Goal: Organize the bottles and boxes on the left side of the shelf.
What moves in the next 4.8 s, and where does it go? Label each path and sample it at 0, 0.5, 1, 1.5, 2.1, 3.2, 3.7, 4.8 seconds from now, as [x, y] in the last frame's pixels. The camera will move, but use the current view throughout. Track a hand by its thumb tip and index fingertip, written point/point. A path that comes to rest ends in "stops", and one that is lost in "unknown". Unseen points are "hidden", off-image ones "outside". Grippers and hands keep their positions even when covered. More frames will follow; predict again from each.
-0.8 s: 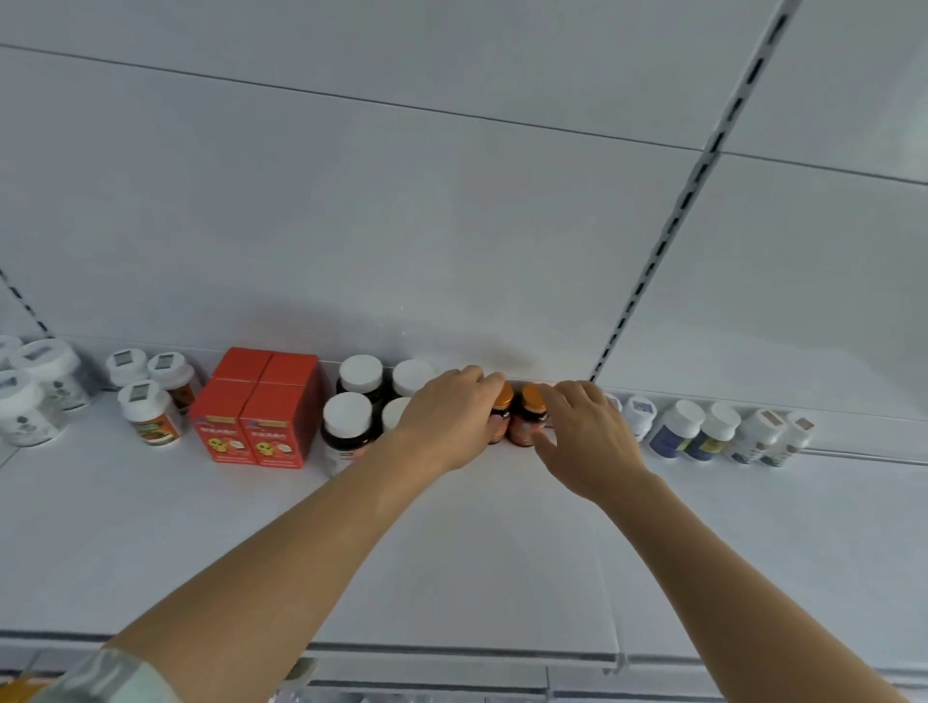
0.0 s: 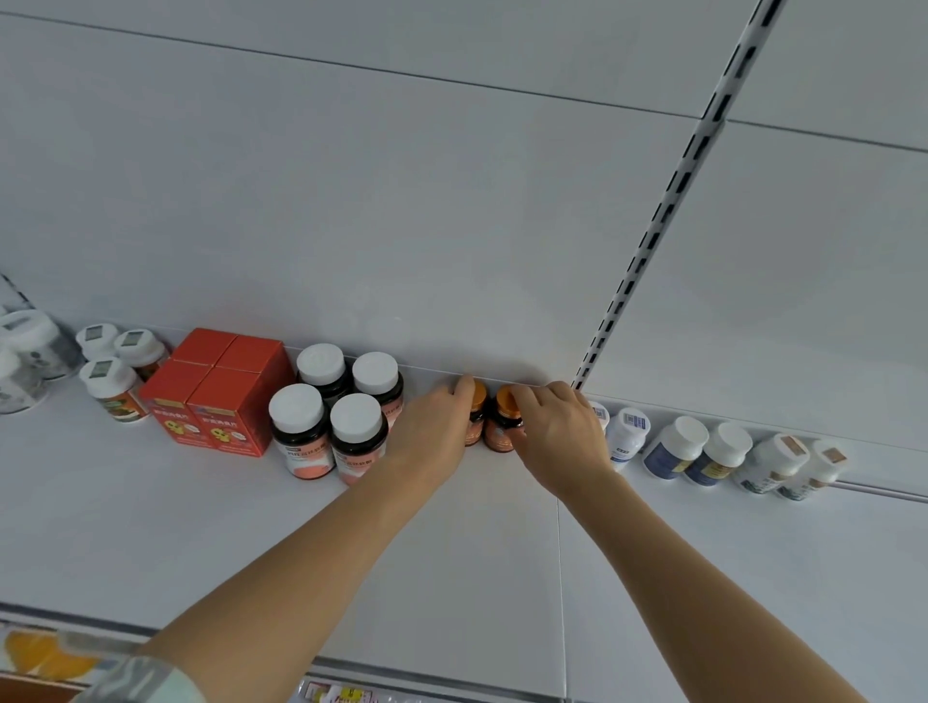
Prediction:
small white bottle with blue print on cap: [597, 417] [597, 417] [597, 417] [598, 436] [592, 434] [580, 430] stops
left hand: [454, 415]/[464, 382] [458, 390]/[467, 345] [576, 425]/[576, 376] [583, 442]/[593, 402] [564, 452]/[580, 417] [648, 470]/[669, 438] [651, 467]/[669, 433] [738, 482]/[761, 459]
right hand: [522, 438]/[519, 413] [532, 430]/[540, 401] [618, 443]/[630, 410] [639, 461]/[645, 436] [643, 463]/[643, 439] [739, 475]/[743, 453] [739, 475]/[740, 449] [818, 495]/[828, 470]

